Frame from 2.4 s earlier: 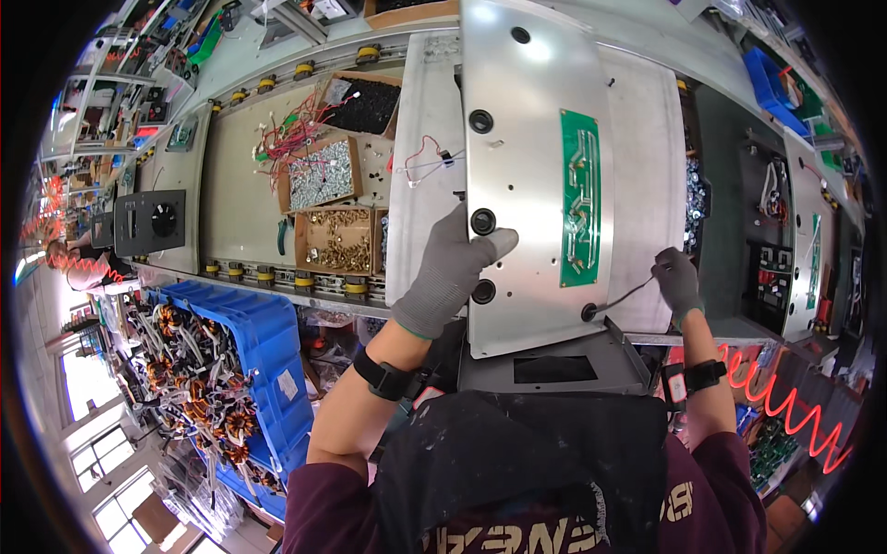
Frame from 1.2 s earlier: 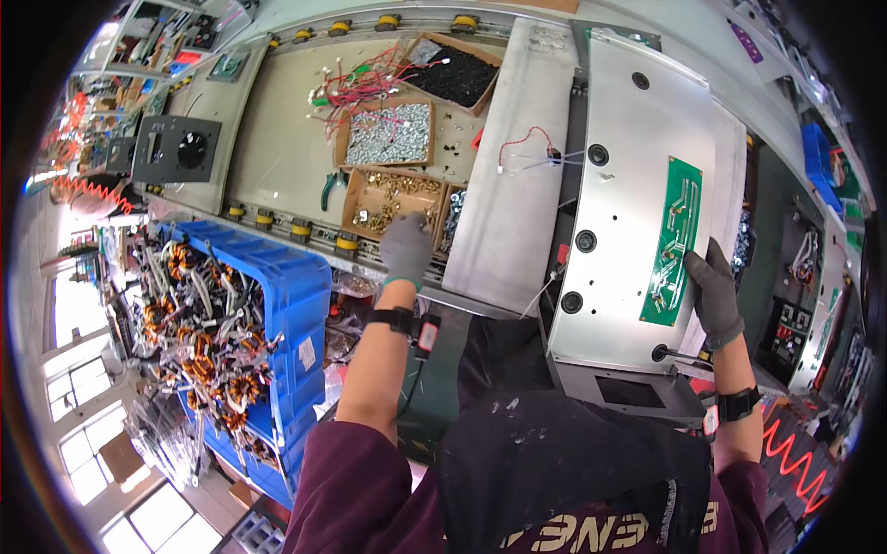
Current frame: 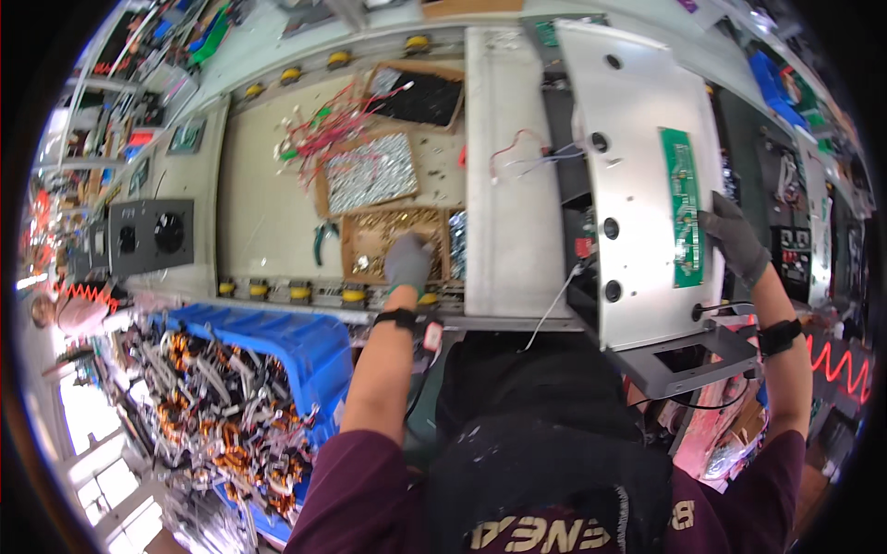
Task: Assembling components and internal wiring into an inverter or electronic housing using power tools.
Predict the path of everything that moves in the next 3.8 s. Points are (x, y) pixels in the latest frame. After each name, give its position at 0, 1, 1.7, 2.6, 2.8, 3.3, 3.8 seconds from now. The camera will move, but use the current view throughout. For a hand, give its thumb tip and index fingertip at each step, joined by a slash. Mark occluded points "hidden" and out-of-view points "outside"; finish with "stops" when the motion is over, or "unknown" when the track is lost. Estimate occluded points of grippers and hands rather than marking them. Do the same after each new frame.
inverter housing with silver plate and green circuit board: (646, 208) (651, 202) (651, 202) (651, 202) (651, 202) (651, 202) (659, 224)
red pneumatic screwdriver: hidden hidden (734, 358) (746, 272) (742, 276) (784, 303) (611, 451)
brass screws: hidden hidden hidden (661, 233) (658, 235) (738, 183) (616, 362)
left hand: (430, 246)/(421, 245) (649, 255)/(641, 254) (656, 261)/(653, 253) (657, 207)/(653, 244) (656, 212)/(653, 242) (638, 199)/(646, 232) (672, 243)/(654, 252)
right hand: (700, 215)/(687, 202) (773, 301)/(775, 287) (734, 370)/(737, 358) (769, 308)/(753, 286) (763, 311)/(750, 288) (790, 337)/(776, 325) (593, 489)/(603, 457)

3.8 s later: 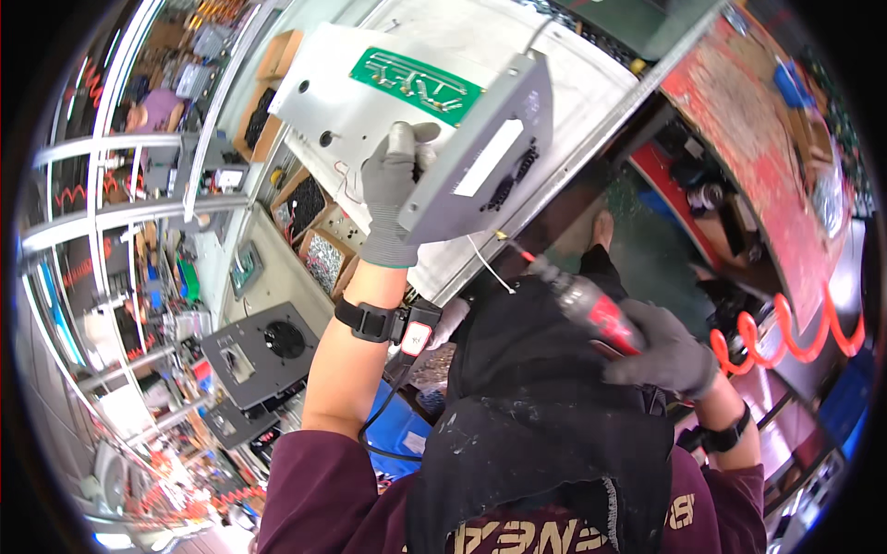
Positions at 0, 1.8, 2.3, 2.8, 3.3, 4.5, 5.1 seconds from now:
inverter housing with silver plate and green circuit board: (409, 118) (396, 127) (396, 127) (396, 127) (396, 127) (396, 127) (434, 80)
red pneumatic screwdriver: (603, 319) (629, 335) (638, 294) (627, 205) (627, 179) (746, 155) (741, 133)
brass screws: (500, 235) (549, 259) (554, 220) (544, 118) (529, 108) hidden hidden
left hand: (402, 123)/(433, 134) (553, 234)/(558, 226) (563, 190)/(567, 187) (567, 196)/(568, 189) (449, 141)/(455, 120) (331, 179)/(305, 176) (483, 175)/(471, 156)
right hand: (608, 376)/(609, 330) (631, 385)/(641, 350) (645, 346)/(657, 305) (638, 255)/(646, 226) (648, 226)/(651, 196) (763, 170)/(757, 150) (733, 131)/(746, 125)

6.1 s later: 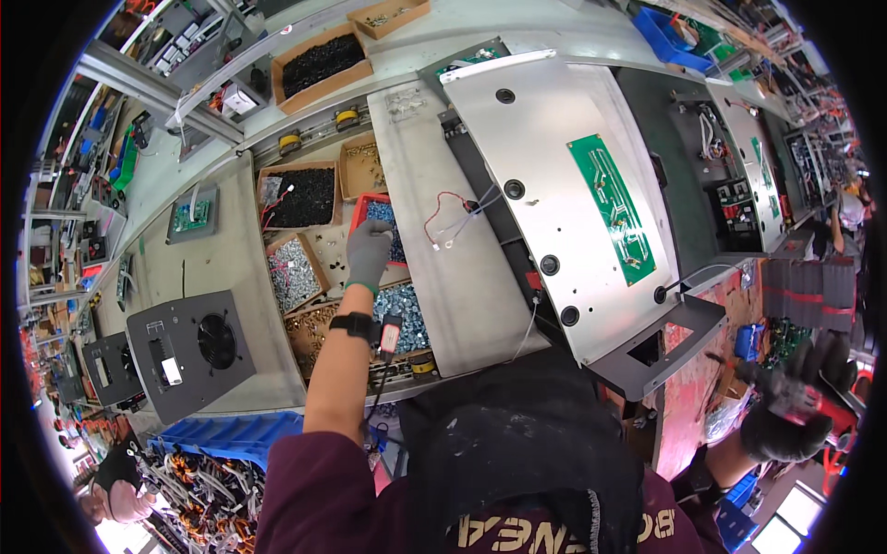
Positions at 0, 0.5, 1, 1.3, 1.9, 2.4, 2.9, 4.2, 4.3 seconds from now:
red pneumatic screwdriver: (793, 399) (709, 293) (700, 278) (672, 205) (661, 197) (653, 213) (653, 182) (691, 326) (691, 328)
small blue screws: hidden (536, 276) (562, 270) (556, 234) (552, 231) (550, 231) (556, 229) (586, 312) (588, 311)
left hand: (390, 235)/(390, 232) (508, 257)/(522, 249) (539, 251)/(558, 249) (512, 259)/(531, 248) (503, 252)/(522, 253) (507, 250)/(517, 252) (511, 240)/(524, 256) (560, 281)/(540, 315) (560, 285)/(539, 315)
right hand: (827, 412)/(841, 357) (749, 371)/(756, 245) (722, 326)/(723, 207) (638, 214)/(635, 156) (610, 204)/(619, 169) (597, 218)/(604, 180) (623, 198)/(618, 156) (645, 335)/(658, 305) (646, 343)/(660, 317)

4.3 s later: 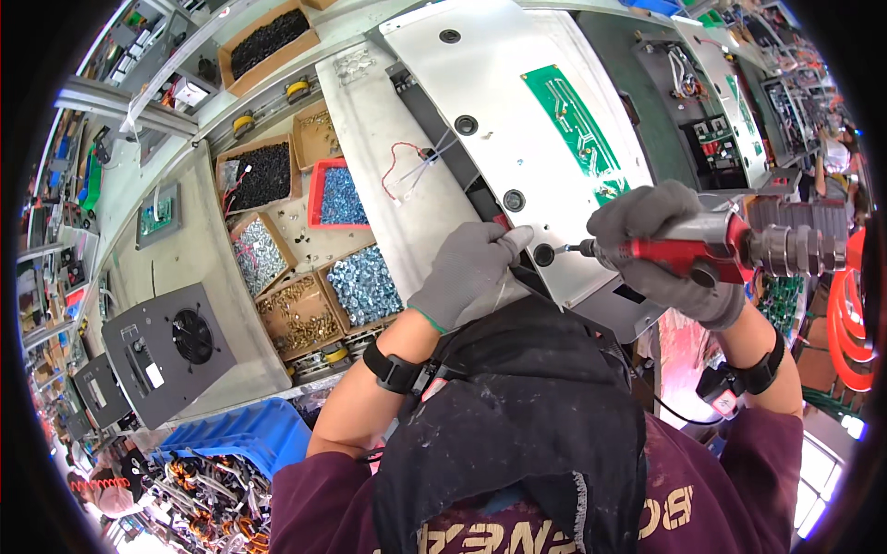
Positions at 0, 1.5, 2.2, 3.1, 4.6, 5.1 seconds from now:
inverter housing with silver plate and green circuit board: (534, 150) (568, 153) (564, 141) stops
thin white wire: (507, 279) (507, 279) (524, 222) (552, 206) (536, 199) (569, 171)
red and black lead with white plug: hidden hidden hidden hidden (444, 6) (465, 12)
small blue screws: (560, 249) (602, 229) (602, 229) hidden hidden hidden
left hand: (526, 224)/(509, 261) (550, 239)/(531, 243) (504, 222)/(507, 205) (551, 209)/(558, 214) (520, 215)/(534, 205) (487, 29)/(477, 44)
right hand: (628, 272)/(640, 239) (686, 281)/(694, 272) (802, 228)/(806, 207) (581, 199)/(562, 172) (598, 182)/(585, 171) (607, 32)/(610, 33)

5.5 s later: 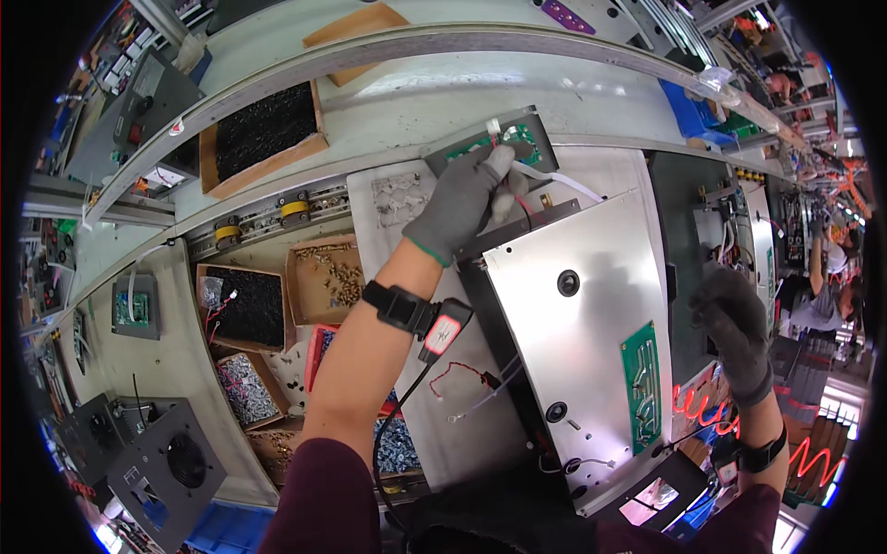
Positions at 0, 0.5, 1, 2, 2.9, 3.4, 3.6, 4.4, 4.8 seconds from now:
inverter housing with silver plate and green circuit board: (589, 367) (589, 367) (589, 367) (589, 367) (589, 367) (602, 383) (613, 369) (684, 343) (700, 310)
small grey panel with green circuit board and ribbon cable: (496, 150) (496, 150) (496, 150) (496, 150) (459, 164) (386, 257) (409, 286) (643, 251) (643, 251)
white conveyor pallet: (520, 325) (520, 325) (520, 325) (520, 325) (520, 325) (520, 325) (520, 325) (549, 320) (596, 311)
red and black lead with white plug: (510, 180) (540, 230) (569, 284) (564, 282) (593, 264) stops
left hand: (517, 168)/(528, 173) (530, 300)/(549, 247) (542, 286)/(555, 245) (541, 288)/(550, 242) (421, 202)/(402, 179) (363, 302)/(361, 291) (387, 331)/(384, 321) (453, 382)/(442, 372) (570, 376)/(573, 363)
right hand: (709, 307)/(706, 294) (602, 280)/(602, 266) (596, 270)/(596, 261) (576, 294)/(569, 268) (686, 532)/(703, 512) (608, 525)/(622, 529) (619, 514)/(632, 521) (678, 455)/(687, 461) (716, 399)/(721, 397)

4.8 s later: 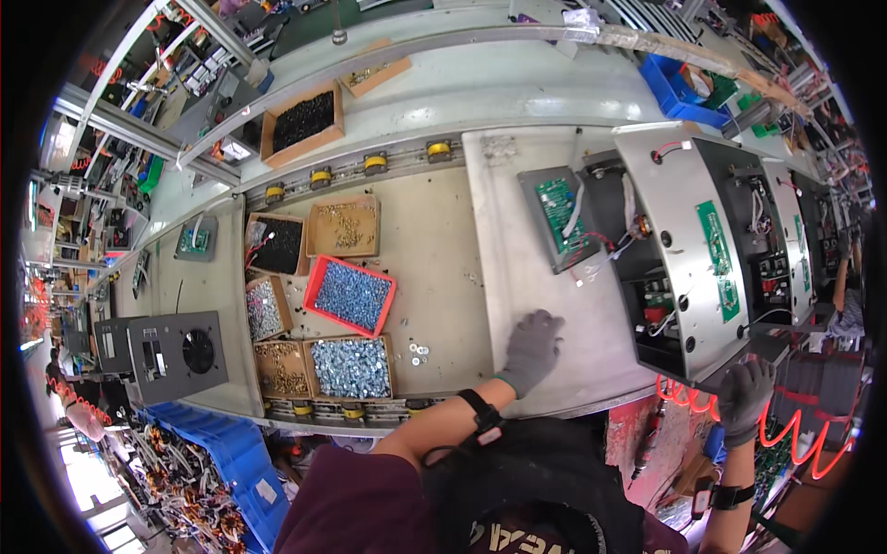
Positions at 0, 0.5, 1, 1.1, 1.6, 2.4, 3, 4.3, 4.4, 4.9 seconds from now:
inverter housing with silver plate and green circuit board: (693, 256) (732, 260) (738, 253) (740, 253) (685, 264) stops
white conveyor pallet: (589, 277) (632, 259) stops
dark grey inverter chassis with fan panel: (177, 356) (177, 356) (177, 356) (177, 356) (177, 356) (192, 360) (377, 340) (353, 337) stops
beige conveyor pallet: (194, 305) (194, 305) (194, 305) (194, 305) (194, 305) (226, 316) (307, 306) stops
small silver-blue nut: hidden hidden hidden hidden hidden hidden hidden (317, 377) (299, 361) (306, 356)
left hand: (558, 343)/(560, 328) (507, 309)/(505, 298) (559, 283)/(552, 274) (559, 280)/(550, 272) (481, 354)/(495, 355) (293, 367)/(274, 365) (382, 431)/(389, 419) (261, 335)/(273, 337) (272, 343)/(284, 345) (294, 340)/(305, 348)
right hand: (732, 375)/(737, 371) (777, 342)/(781, 330) (783, 328)/(790, 318) (782, 327)/(791, 314) (482, 367)/(474, 351) (349, 309)/(347, 301) (525, 357)/(517, 361) (317, 388)/(320, 371) (299, 374)/(302, 357) (308, 365)/(306, 345)

